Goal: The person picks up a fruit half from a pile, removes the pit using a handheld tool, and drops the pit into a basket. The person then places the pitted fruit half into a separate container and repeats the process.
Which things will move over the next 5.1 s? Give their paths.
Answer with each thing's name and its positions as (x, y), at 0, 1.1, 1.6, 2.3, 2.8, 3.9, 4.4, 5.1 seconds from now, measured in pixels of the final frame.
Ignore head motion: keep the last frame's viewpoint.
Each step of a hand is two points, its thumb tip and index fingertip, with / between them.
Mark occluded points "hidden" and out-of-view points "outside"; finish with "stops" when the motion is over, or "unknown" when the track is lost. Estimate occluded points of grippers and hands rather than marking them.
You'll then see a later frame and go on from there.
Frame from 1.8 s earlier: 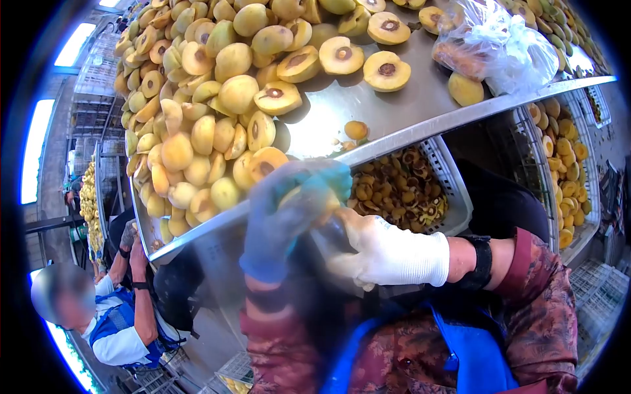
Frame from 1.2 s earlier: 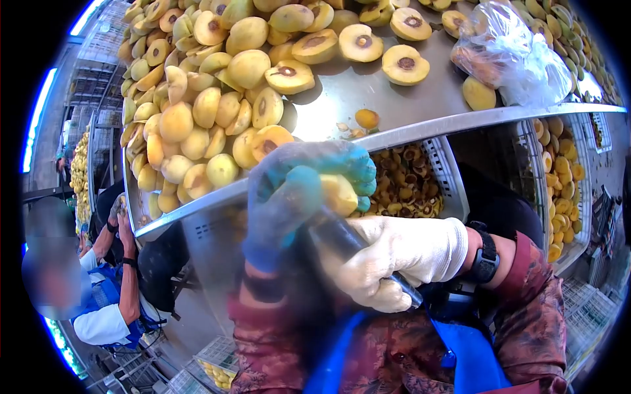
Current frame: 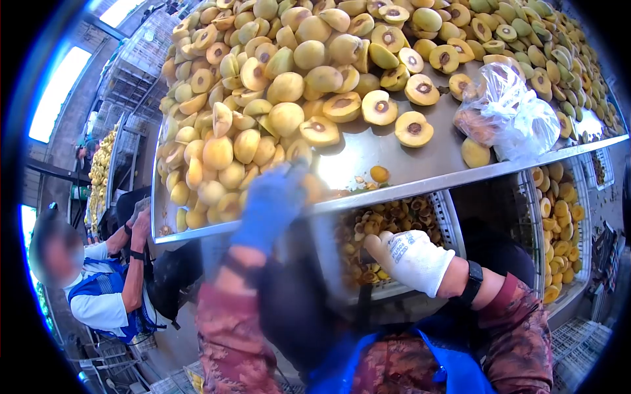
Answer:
black-handled pitting tool: hidden (370, 202) (361, 214) (349, 233) (354, 247) hidden hidden (363, 221)
yellow peach half: (307, 187) (342, 191) (337, 200) (327, 210) (348, 220) (301, 205) hidden hidden
yellow peach half: (286, 118) (286, 118) (286, 118) (286, 118) (286, 118) (286, 118) (286, 116) (298, 177)
left hand: (299, 197)/(299, 169) (322, 183)/(328, 171) (307, 183)/(341, 159) (306, 198)/(334, 177) (349, 196)/(363, 192) (263, 182)/(302, 169) (275, 144)/(295, 106) (267, 153)/(303, 149)
right hand: (382, 256)/(377, 248) (359, 218)/(369, 195) (356, 225)/(364, 214) (347, 227)/(346, 238) (350, 260)/(355, 240) (383, 261)/(377, 253) (385, 261)/(380, 255) (355, 244)/(360, 217)

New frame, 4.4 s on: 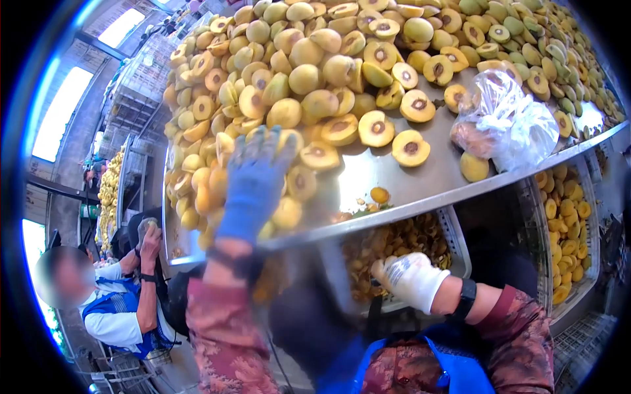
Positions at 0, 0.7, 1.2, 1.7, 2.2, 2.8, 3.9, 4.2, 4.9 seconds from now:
black-handled pitting tool: hidden (363, 246) (362, 239) (360, 246) (358, 246) (361, 255) (390, 206) (375, 226) (364, 237)
yellow peach half: (286, 143) (301, 203) (339, 223) (338, 227) (333, 229) (340, 235) (351, 218) (340, 213) (345, 222)
left hand: (277, 173)/(292, 137) (267, 189)/(302, 180) (307, 217)/(336, 194) (310, 221)/(335, 192) (312, 222)/(334, 191) (336, 227)/(337, 200) (320, 217)/(335, 201) (301, 204)/(328, 183) (340, 231)/(336, 193)
right hand: (389, 278)/(384, 273) (355, 268)/(359, 242) (359, 257)/(366, 228) (358, 244)/(359, 255) (352, 259)/(352, 240) (355, 267)/(361, 250) (380, 213)/(385, 195) (363, 240)/(375, 217) (363, 251)/(367, 233)

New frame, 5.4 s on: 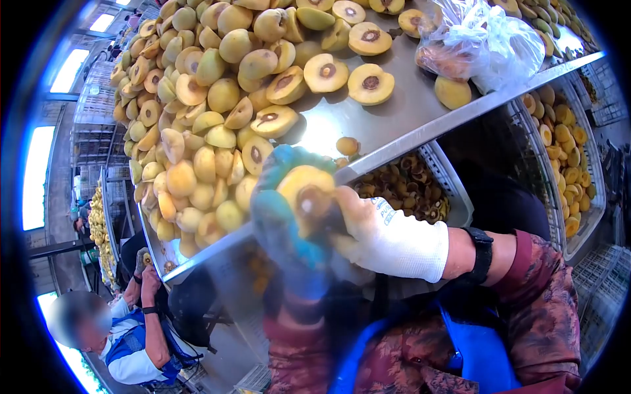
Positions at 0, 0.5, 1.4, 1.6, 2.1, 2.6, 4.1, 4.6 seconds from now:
black-handled pitting tool: (332, 219) (339, 236) (345, 245) (351, 255) (340, 259) hidden (327, 209) (328, 219)
yellow peach half: (307, 198) (326, 201) (326, 208) (326, 216) (324, 203) (206, 271) hidden hidden
yellow peach half: (257, 156) (257, 156) (257, 156) (257, 156) (257, 156) (257, 156) (286, 205) (296, 211)
left hand: (286, 205)/(284, 157) (298, 204)/(317, 169) (336, 210)/(338, 180) (342, 219)/(344, 189) (285, 196)/(310, 163) (200, 261)/(186, 240) (230, 190)/(273, 168) (281, 206)/(276, 178)
right hand: (331, 240)/(333, 208) (341, 254)/(340, 223) (339, 271)/(347, 258) (337, 284)/(349, 280) (323, 290)/(339, 291) (392, 229)/(377, 219) (319, 229)/(327, 198) (330, 237)/(327, 209)

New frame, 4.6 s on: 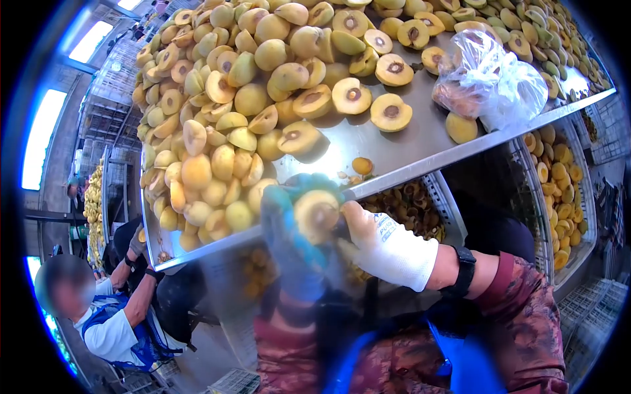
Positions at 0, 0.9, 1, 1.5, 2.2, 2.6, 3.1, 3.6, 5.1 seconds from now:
black-handled pitting tool: (341, 228) (340, 239) (340, 239) (348, 247) (358, 258) (361, 269) (349, 254) hidden (363, 222)
yellow peach half: (317, 216) (328, 207) (331, 207) (346, 213) (343, 223) (340, 229) (340, 216) (277, 227) hidden
yellow peach half: (260, 196) (260, 196) (260, 196) (260, 196) (260, 196) (260, 196) (260, 196) (260, 196) (251, 187)
left hand: (308, 209)/(301, 184) (313, 212)/(304, 189) (316, 211)/(308, 187) (315, 204)/(332, 187) (364, 221)/(363, 203) (355, 233)/(356, 209) (316, 206)/(337, 186) (290, 223)/(284, 206) (214, 172)/(254, 160)
right hand: (341, 244)/(342, 219) (335, 257)/(340, 231) (338, 256)/(336, 228) (340, 266)/(341, 252) (348, 284)/(354, 277) (352, 290)/(366, 297) (339, 284)/(343, 273) (383, 235)/(366, 221) (359, 244)/(359, 218)

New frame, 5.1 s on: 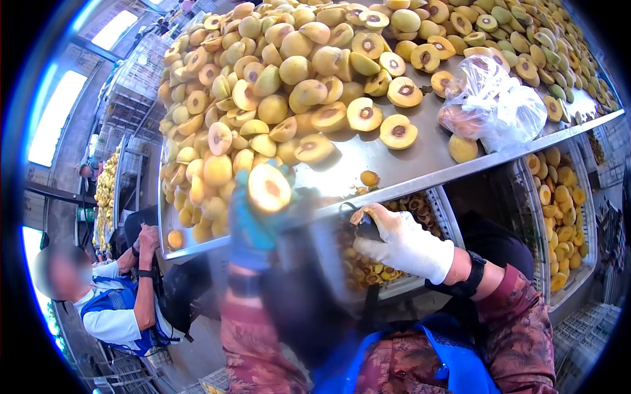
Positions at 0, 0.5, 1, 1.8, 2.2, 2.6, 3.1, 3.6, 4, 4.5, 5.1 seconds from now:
black-handled pitting tool: (365, 227) (355, 222) (352, 229) (353, 247) (353, 260) (357, 266) (369, 241) (380, 214) (389, 193) (382, 194) (355, 221)
yellow peach half: (268, 188) (329, 207) (336, 215) (351, 222) (340, 227) (349, 235) (287, 221) hidden hidden hidden hidden
yellow peach half: (314, 149) (314, 149) (314, 149) (314, 149) (314, 149) (314, 149) (314, 149) (314, 149) (326, 162) (345, 195) (330, 213)
left hand: (238, 172)/(273, 164) (314, 193)/(326, 173) (341, 211)/(327, 182) (342, 206)/(350, 195) (354, 224)/(357, 212) (354, 230)/(360, 215) (268, 209)/(287, 199) (311, 150)/(293, 128) (325, 162)/(319, 142) (314, 196)/(325, 164) (282, 192)/(325, 178)
right hand: (359, 246)/(362, 223) (349, 234)/(358, 217) (354, 222)/(354, 232) (352, 264)/(357, 240) (353, 274)/(360, 262) (346, 289)/(356, 287) (385, 261)/(382, 257) (375, 270)/(372, 262) (379, 210)/(383, 189) (348, 200)/(351, 190) (350, 230)/(358, 217)

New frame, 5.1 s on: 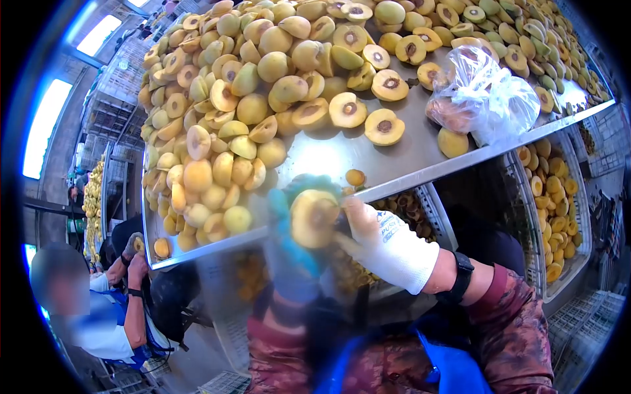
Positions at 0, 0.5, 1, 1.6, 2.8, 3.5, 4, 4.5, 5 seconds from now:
black-handled pitting tool: (342, 225) (341, 244) (344, 250) (342, 255) (347, 257) (351, 257) (351, 267) (357, 286) (332, 288)
yellow peach half: (314, 218) (321, 228) (327, 227) (336, 223) (325, 226) (335, 226) (336, 233) (341, 249) (330, 243)
left hand: (262, 198)/(308, 180) (307, 221)/(309, 195) (287, 205)/(325, 190) (314, 219)/(324, 193) (347, 224)/(345, 200) (354, 228)/(354, 205) (357, 238)/(357, 219) (352, 264)/(357, 231) (323, 243)/(341, 215)
right hand: (336, 234)/(345, 221) (339, 251)/(335, 242) (338, 268)/(345, 250) (335, 271)/(344, 253) (337, 276)/(333, 258) (339, 278)/(340, 271) (337, 288)/(343, 273) (340, 300)/(346, 302) (326, 305)/(344, 314)

